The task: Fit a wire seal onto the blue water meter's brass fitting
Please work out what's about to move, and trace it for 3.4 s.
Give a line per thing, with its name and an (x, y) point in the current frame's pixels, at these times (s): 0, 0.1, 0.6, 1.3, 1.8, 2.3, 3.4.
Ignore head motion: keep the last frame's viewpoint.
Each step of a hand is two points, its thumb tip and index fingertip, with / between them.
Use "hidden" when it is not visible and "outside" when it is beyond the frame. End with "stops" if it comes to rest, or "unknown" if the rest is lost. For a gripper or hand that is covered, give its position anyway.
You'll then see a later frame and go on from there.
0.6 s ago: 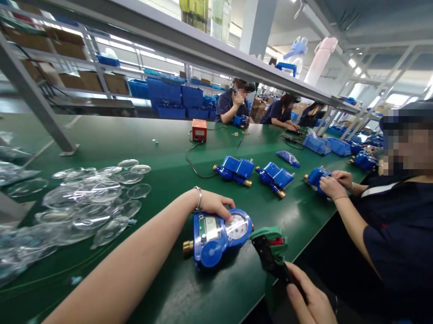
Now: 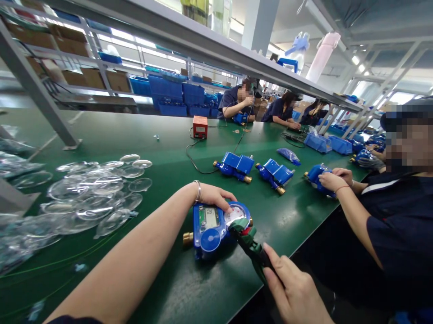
blue water meter: (218, 228) (218, 228) (217, 227) (217, 227) (215, 223) (217, 234) (224, 244)
green-handled pliers: (252, 249) (251, 248) (274, 240) (266, 208) (268, 203) stops
left hand: (231, 213)/(238, 206) (230, 214)/(238, 207) (230, 214)/(237, 207) (223, 186)/(224, 187) (209, 238)/(190, 205) (204, 239)/(191, 213) (216, 290)/(190, 225)
right hand: (269, 273)/(263, 245) (271, 273)/(265, 244) (278, 270)/(276, 239) (274, 205)/(273, 212) (234, 235)/(230, 207) (238, 240)/(232, 220) (275, 242)/(271, 219)

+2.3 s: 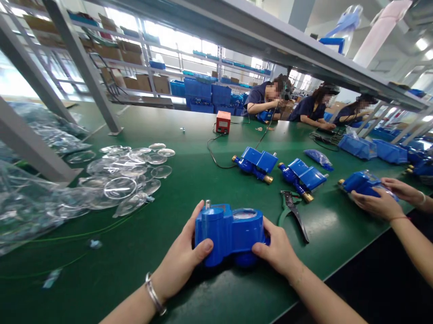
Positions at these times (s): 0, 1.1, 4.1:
blue water meter: (229, 235) (236, 249) (224, 218)
left hand: (212, 238)/(203, 204) (221, 305)/(200, 218) (214, 260)/(225, 224)
right hand: (253, 248)/(248, 221) (301, 260)/(296, 228) (265, 291)/(256, 286)

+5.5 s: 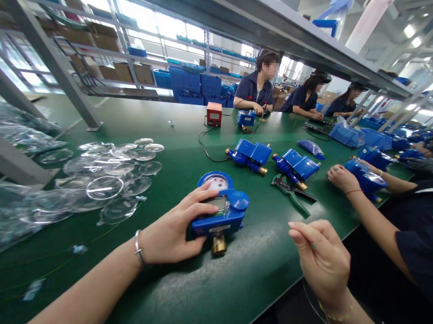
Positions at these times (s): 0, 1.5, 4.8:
left hand: (200, 233)/(218, 211) (199, 233)/(218, 211) (237, 263)/(244, 249)
right hand: (293, 235)/(291, 225) (294, 241)/(292, 230) (272, 244)/(259, 242)

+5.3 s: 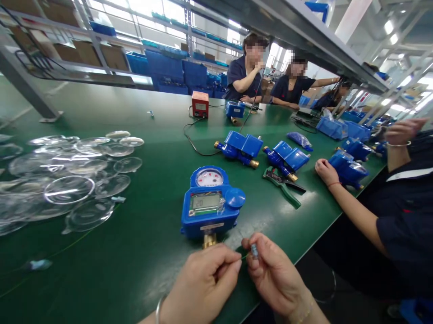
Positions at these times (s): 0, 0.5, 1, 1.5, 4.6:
light blue seal with green wire: (254, 251) (251, 254) (249, 254) (248, 255) (237, 246)
left hand: (236, 263)/(241, 270) (235, 263)/(239, 274) (237, 261)/(240, 273) (237, 264)/(242, 272) (238, 246)/(237, 241)
right hand: (258, 240)/(253, 243) (253, 243)/(248, 248) (252, 243)/(246, 247) (250, 244)/(246, 249) (249, 259)/(245, 242)

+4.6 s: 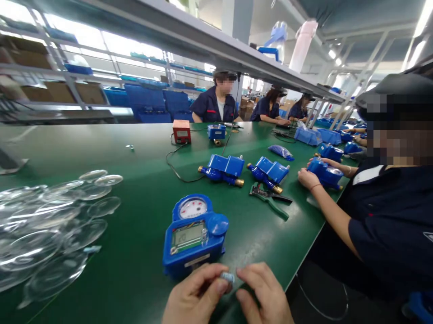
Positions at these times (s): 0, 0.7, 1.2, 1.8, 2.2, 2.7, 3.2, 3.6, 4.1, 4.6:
light blue seal with green wire: (228, 279) (233, 288) (229, 288) (226, 287) (227, 286) (228, 283) hidden hidden hidden hidden
left hand: (228, 279)/(228, 274) (232, 286)/(240, 299) (229, 286)/(237, 292) (227, 287)/(234, 285) (227, 286)/(234, 288) (227, 288)/(230, 283) unknown
right hand: (241, 292)/(235, 273) (234, 286)/(241, 310) (222, 306)/(221, 291) (234, 288)/(224, 302) (233, 288)/(224, 295) (233, 297)/(232, 295) (239, 294)/(243, 308) (235, 288)/(232, 299) (233, 281)/(229, 293) (222, 291)/(230, 285)

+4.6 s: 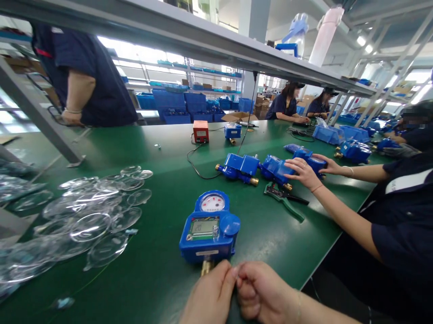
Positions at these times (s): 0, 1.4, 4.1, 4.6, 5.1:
light blue seal with green wire: (65, 303) (65, 303) hidden (4, 312) hidden
right hand: (238, 277)/(245, 273) (234, 276)/(233, 288) (249, 197)/(239, 191) (269, 256)/(266, 238) (255, 287)/(250, 281)

